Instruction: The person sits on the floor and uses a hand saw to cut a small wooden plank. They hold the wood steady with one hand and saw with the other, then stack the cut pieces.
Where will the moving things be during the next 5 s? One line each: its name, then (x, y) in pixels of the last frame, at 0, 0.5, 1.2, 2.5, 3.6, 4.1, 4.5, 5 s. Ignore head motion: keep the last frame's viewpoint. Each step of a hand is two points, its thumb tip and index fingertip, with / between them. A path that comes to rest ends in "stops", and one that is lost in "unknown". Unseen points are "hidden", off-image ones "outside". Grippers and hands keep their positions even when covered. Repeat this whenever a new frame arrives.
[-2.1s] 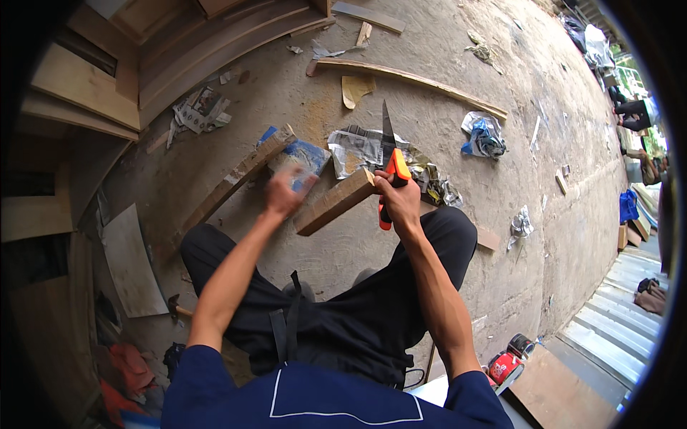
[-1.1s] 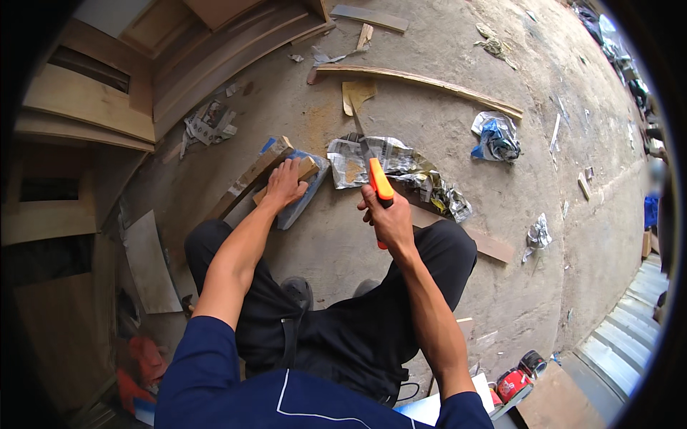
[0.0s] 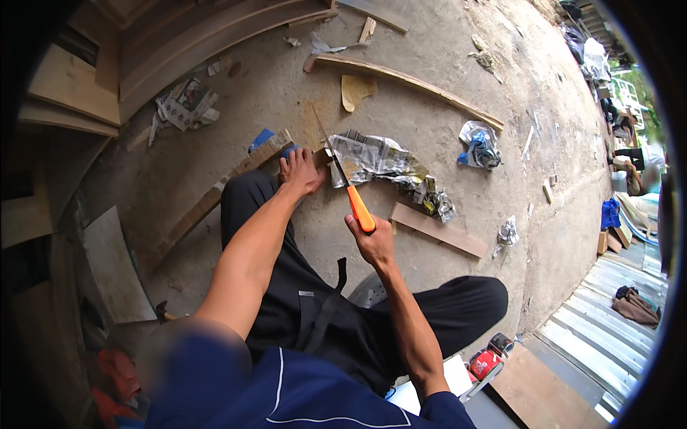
short wooden block: (318, 160) (310, 160) (305, 162) stops
left hand: (324, 169)/(306, 154) (319, 166)/(298, 153) (310, 171)/(294, 158) (308, 167)/(291, 157) (318, 166)/(297, 154) (307, 171)/(292, 156) stops
right hand: (347, 218)/(359, 229) (348, 221)/(355, 224) (349, 229)/(356, 233) (366, 241)/(372, 242) (351, 221)/(357, 221) (341, 232)/(345, 231) (347, 237)/(351, 236) (345, 229)/(350, 228)

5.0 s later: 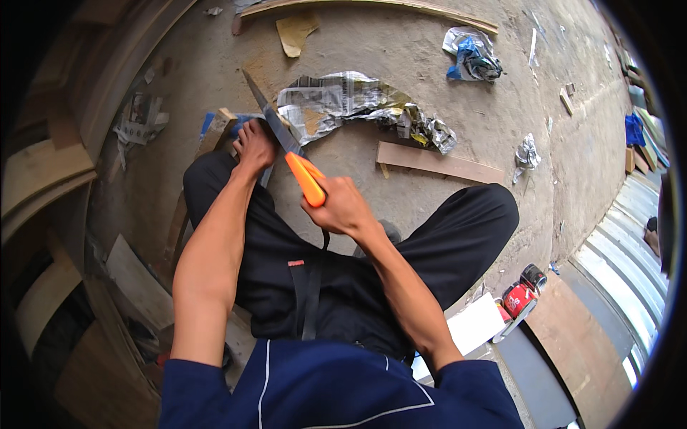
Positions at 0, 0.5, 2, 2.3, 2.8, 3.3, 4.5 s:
hand saw with orange handle: (288, 146) (293, 150) (305, 161) (322, 151) (346, 142) (329, 138) (327, 161)
short wooden block: (265, 128) (266, 125) (265, 123) (274, 130) (269, 125) (253, 139) (271, 124)
left hand: (272, 137)/(253, 126) (272, 132)/(252, 124) (273, 129)/(253, 120) (284, 130)/(263, 121) (280, 133)/(275, 118) (262, 146)/(251, 137) (273, 120)/(256, 111)
right hand: (309, 201)/(316, 197) (317, 203)/(324, 202) (331, 215)/(339, 210) (336, 201)/(347, 200) (364, 197)/(372, 194) (345, 194)/(353, 189) (342, 208)/(352, 204)

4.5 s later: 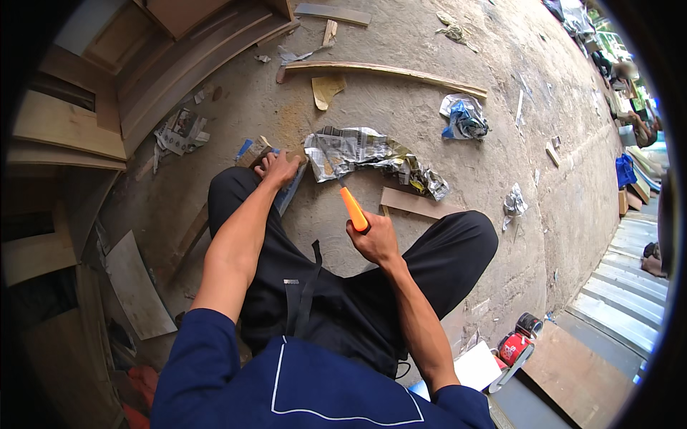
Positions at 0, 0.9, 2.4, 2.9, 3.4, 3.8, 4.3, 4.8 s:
hand saw with orange handle: (340, 184) (319, 176) stops
left hand: (296, 158)/(283, 150) (295, 152)/(286, 151) (298, 169)/(281, 154) (302, 170)/(284, 155) (298, 171)/(284, 154) (300, 171)/(286, 154) (275, 151)/(277, 159) (279, 153)/(277, 162)
right hand: (348, 225)/(356, 223) (333, 222)/(339, 222) (334, 218)/(338, 217) (340, 221)/(345, 221) (336, 219)/(341, 218) (343, 222)/(349, 222) stops

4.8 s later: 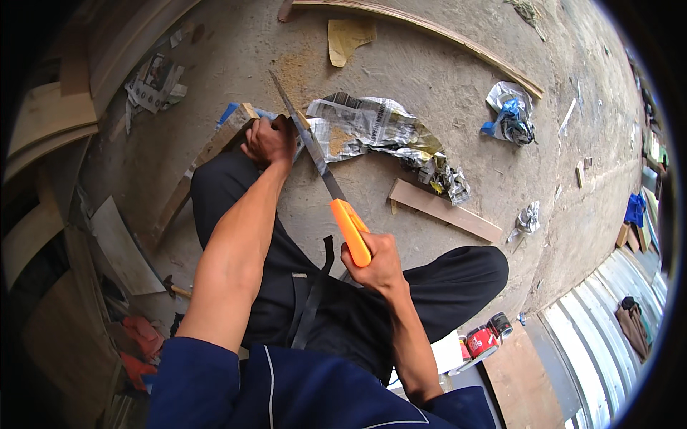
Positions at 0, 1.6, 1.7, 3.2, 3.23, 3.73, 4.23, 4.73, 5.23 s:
hand saw with orange handle: (330, 184) (331, 174) (319, 141) (309, 135) (311, 138) (333, 175) (331, 160) (323, 133) (318, 133)
short wooden block: (292, 128) (301, 126) (303, 124) (293, 124) (294, 124) (300, 128) stops
left hand: (277, 120)/(274, 129) (286, 117)/(282, 127) (292, 116)/(288, 126) (292, 115)/(284, 126) (291, 115)/(283, 126) (289, 119)/(282, 130) (289, 117)/(284, 125) (295, 116)/(288, 125) (295, 114)/(289, 124)
right hand: (345, 251)/(350, 250) (340, 229)/(345, 228) (334, 206)/(341, 207) (324, 198)/(336, 195) (322, 196)/(335, 193) (344, 233)/(354, 233) (343, 217)/(353, 216) (340, 190)/(349, 195) (336, 186)/(345, 189)

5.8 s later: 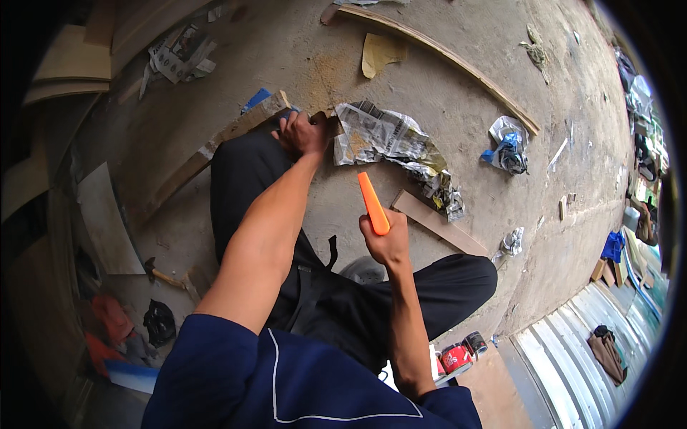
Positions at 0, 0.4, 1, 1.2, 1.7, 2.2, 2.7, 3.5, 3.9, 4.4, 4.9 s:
hand saw with orange handle: (360, 166) (360, 171) (356, 159) (358, 160) (361, 188) (345, 153) (340, 139) (341, 135) (340, 133) (356, 186) (365, 179)
short wooden block: (327, 125) (328, 125) (328, 122) (328, 124) (328, 127) (312, 120) stops
right hand: (360, 217)/(365, 218) (361, 220)/(365, 223) (358, 211)/(364, 214) (362, 219)/(368, 222) (362, 244)/(366, 244) (347, 216)/(355, 214) (339, 197)/(346, 196) (341, 198)/(347, 194) (338, 196)/(348, 195) (358, 251)/(364, 247) (367, 238)/(374, 232)

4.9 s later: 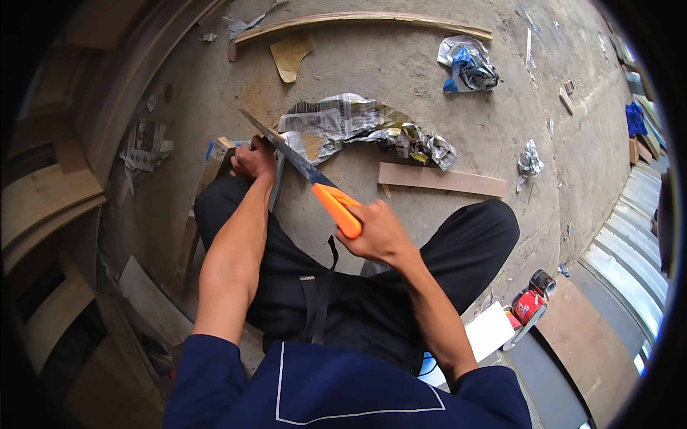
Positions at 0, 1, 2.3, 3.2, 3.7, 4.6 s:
hand saw with orange handle: (311, 177) (310, 183) (281, 148) (289, 155) (310, 179) (313, 179)
right hand: (339, 229)/(346, 221) (329, 236)/(335, 232) (306, 203)/(312, 200) (311, 208)/(319, 204) (331, 233)/(337, 229) (339, 233)/(345, 229)

